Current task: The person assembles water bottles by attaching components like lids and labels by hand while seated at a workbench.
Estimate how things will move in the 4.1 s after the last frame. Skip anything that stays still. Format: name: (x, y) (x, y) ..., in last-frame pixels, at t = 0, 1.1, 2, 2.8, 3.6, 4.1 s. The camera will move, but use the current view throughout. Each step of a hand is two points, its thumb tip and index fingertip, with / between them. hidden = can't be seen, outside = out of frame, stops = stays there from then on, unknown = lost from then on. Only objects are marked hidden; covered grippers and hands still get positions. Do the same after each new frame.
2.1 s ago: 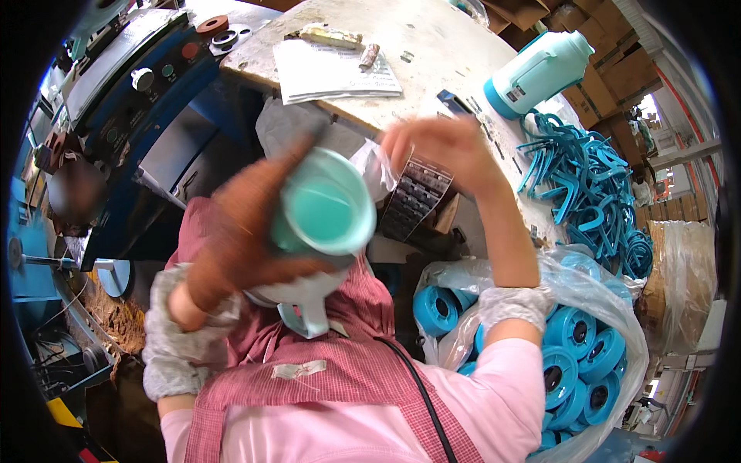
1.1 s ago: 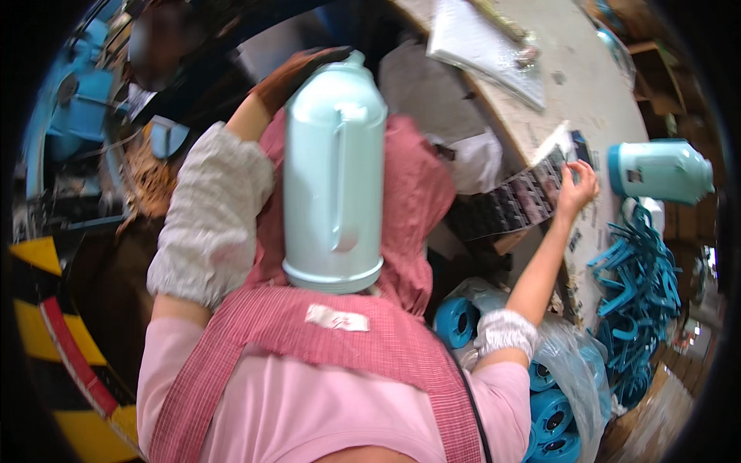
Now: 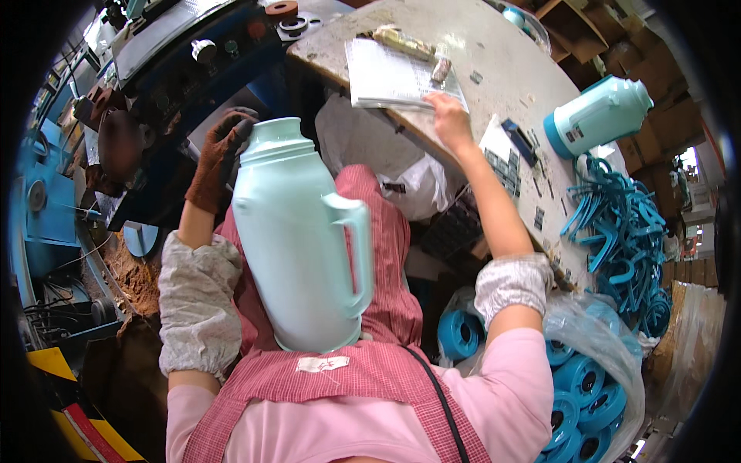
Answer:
mint green thermos shell: (299, 237) (317, 221) (309, 220) (336, 239) (411, 139) outside
mint thermos shell with balloon print: hidden hidden hidden outside (178, 65) (302, 259)
left hand: (248, 123)/(258, 127) (363, 126)/(371, 103) (272, 264)/(282, 201) (343, 245)/(380, 210) (224, 201)/(199, 188) (336, 251)/(360, 233)
right hand: (440, 108)/(426, 97) (384, 56)/(386, 47) (338, 249)/(323, 217) (329, 133)/(328, 122) (534, 122)/(538, 91) outside

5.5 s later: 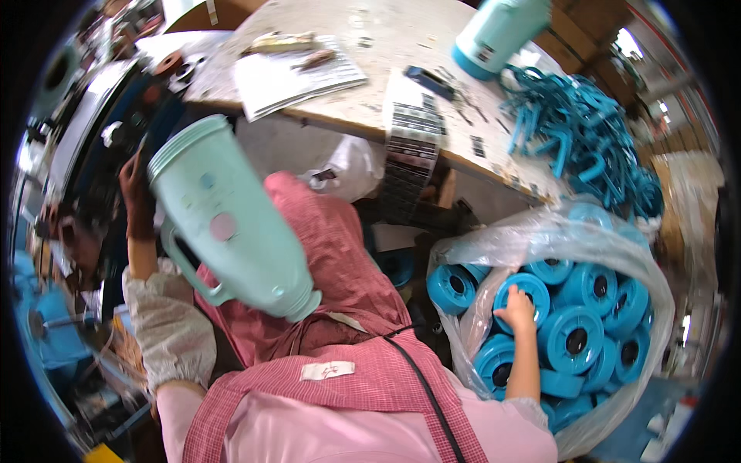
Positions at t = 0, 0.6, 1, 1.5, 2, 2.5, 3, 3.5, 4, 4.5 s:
mint thermos shell with balloon print: (229, 220) (258, 248) (255, 232) (211, 231) (192, 244) (229, 268) (254, 279) (228, 276) (223, 287) (250, 289)
teal round base cap: hidden (458, 278) (320, 106) (194, 156) (190, 168) (181, 192) (178, 200) (160, 218) (153, 241) (162, 231)
left hand: (146, 163)/(150, 153) (162, 187)/(185, 184) (172, 166)/(168, 140) (180, 238)/(153, 136) (192, 244)/(161, 160) (198, 243)/(148, 176) (197, 230)/(160, 189) (170, 257)/(124, 216) (179, 280)/(123, 244) (182, 244)/(141, 214)
right hand: (497, 305)/(508, 286) (446, 288)/(456, 267) (357, 107)/(345, 88) (254, 104)/(248, 99) (232, 184)/(236, 94) (221, 220)/(187, 152) (178, 198)/(186, 162) (188, 145)/(166, 172) (168, 178)/(159, 196) (153, 207)/(159, 201)

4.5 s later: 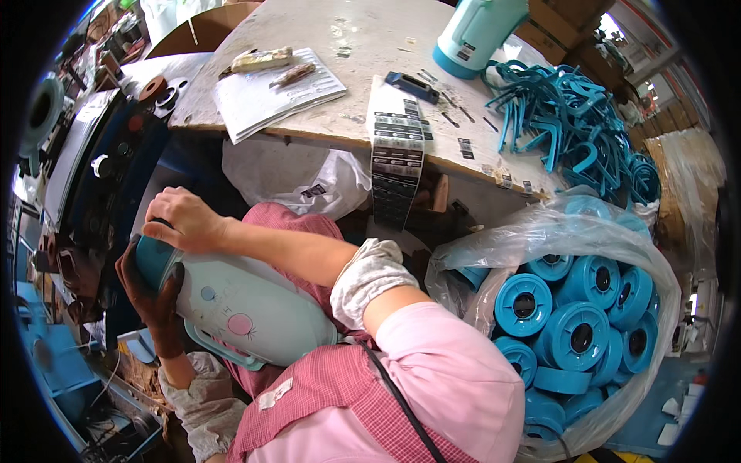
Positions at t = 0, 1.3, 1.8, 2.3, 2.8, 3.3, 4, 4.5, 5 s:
mint thermos shell with balloon print: (245, 310) (206, 330) (174, 307) (177, 284) (178, 290) (193, 294) (203, 310) (230, 332) (247, 263)
teal round base cap: (156, 257) (156, 250) (159, 228) (166, 216) (166, 223) (160, 231) (166, 237) (166, 246) (187, 178)
left hand: (176, 269)/(136, 240) (175, 283)/(132, 232) (131, 273)/(125, 223) (165, 300)/(128, 211) (176, 304)/(130, 224) (181, 300)/(132, 235) (188, 274)/(143, 235) (186, 274)/(147, 241) (212, 317)/(207, 310)
right hand: (146, 234)/(152, 227) (181, 250)/(154, 204) (197, 178)/(174, 174) (205, 144)/(197, 163) (197, 147)/(191, 166) (223, 268)/(172, 178) (173, 201)/(173, 199) (166, 206)/(173, 204) (510, 119)/(519, 115)

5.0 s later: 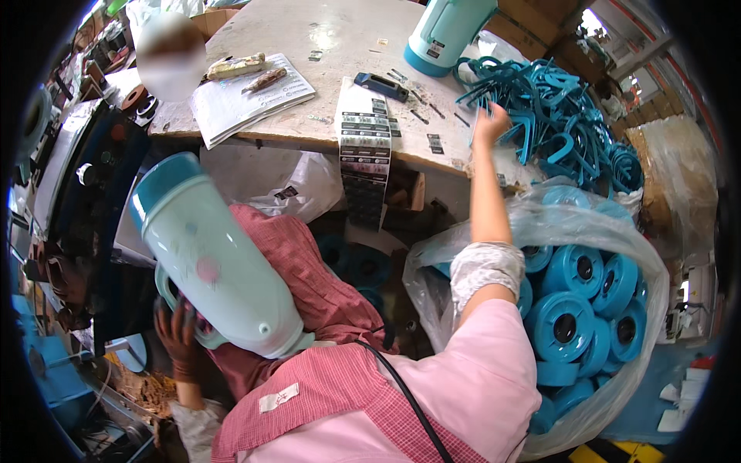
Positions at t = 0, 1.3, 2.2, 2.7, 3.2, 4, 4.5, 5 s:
mint thermos shell with balloon print: (220, 264) (246, 337) (222, 353) (221, 386) (202, 377) (301, 4) (378, 18) (389, 0)
mint green thermos shell: (223, 459) (223, 459) (223, 459) (223, 459) (223, 459) (223, 459) (223, 459) outside
teal round base cap: (162, 185) hidden hidden hidden hidden (272, 87) (381, 50) (370, 52)
teal U-shaped carry handle: hidden (353, 94) (157, 258) (163, 270) (148, 260) outside hidden hidden
left hand: (191, 320)/(186, 312) (162, 210)/(154, 165) (165, 353)/(169, 332) (200, 362)/(203, 347) (186, 359)/(183, 334) (138, 312)/(131, 293) (296, 460)/outside (226, 453)/(218, 455)
right hand: (476, 108)/(485, 104) (314, 204)/(292, 230) (230, 285)/(220, 276) (261, 250)/(242, 245) (243, 254)/(232, 251) (323, 11)/(334, 3) (356, 15)/(361, 11) (221, 265)/(215, 263)

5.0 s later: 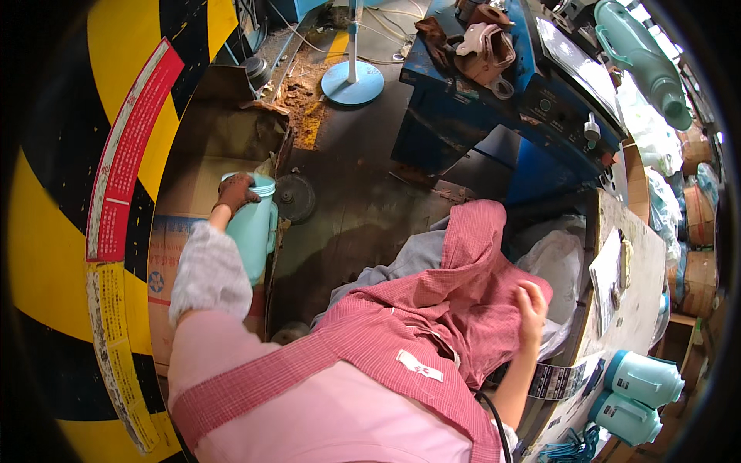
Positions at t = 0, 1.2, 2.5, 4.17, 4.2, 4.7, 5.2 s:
mint green thermos shell: (251, 226) (607, 274) (650, 331) (542, 330) (544, 330) (621, 319) (513, 297)
left hand: (257, 201)/(252, 188) (614, 280)/(678, 235) (622, 273)/(639, 258) (531, 398)/(594, 379) (530, 397)/(592, 379) (656, 247)/(662, 213) (568, 227)/(564, 232)
right hand: (518, 288)/(517, 279) (514, 318)/(525, 323) (545, 303)/(549, 299) (544, 390)/(547, 376) (543, 393)/(546, 379) (579, 380)/(582, 380) (579, 377)/(583, 375)

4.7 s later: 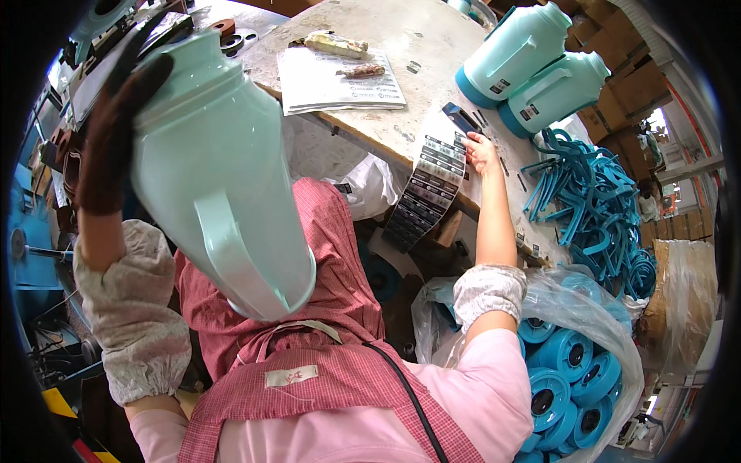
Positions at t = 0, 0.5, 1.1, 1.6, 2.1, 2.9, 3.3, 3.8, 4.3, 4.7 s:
mint green thermos shell: (220, 179) (264, 248) (257, 252) (253, 267) (247, 265) (260, 234) (260, 234) (241, 240) (242, 245) (248, 241)
black barcode label: hidden hidden (474, 140) (294, 315) (293, 322) hidden hidden hidden hidden hidden
clear logo sticker: hidden hidden hidden hidden hidden hidden hidden (277, 168) (243, 236) (251, 230)
left hand: (160, 78)/(162, 41) (224, 141)/(238, 139) (203, 157)/(216, 150) (194, 168)/(207, 166) (188, 176)/(204, 168) (288, 131)/(292, 102) (282, 130)/(289, 101) (223, 290)/(208, 213) (224, 291)/(213, 223) (222, 282)/(232, 236)
right hand: (462, 139)/(466, 134) (464, 133)/(466, 126) (466, 135)/(470, 133) (295, 309)/(287, 274) (294, 300)/(304, 274) (353, 73)/(353, 61) (347, 69)/(342, 56) (306, 176)/(280, 152) (276, 261)/(253, 232) (323, 201)/(296, 179)

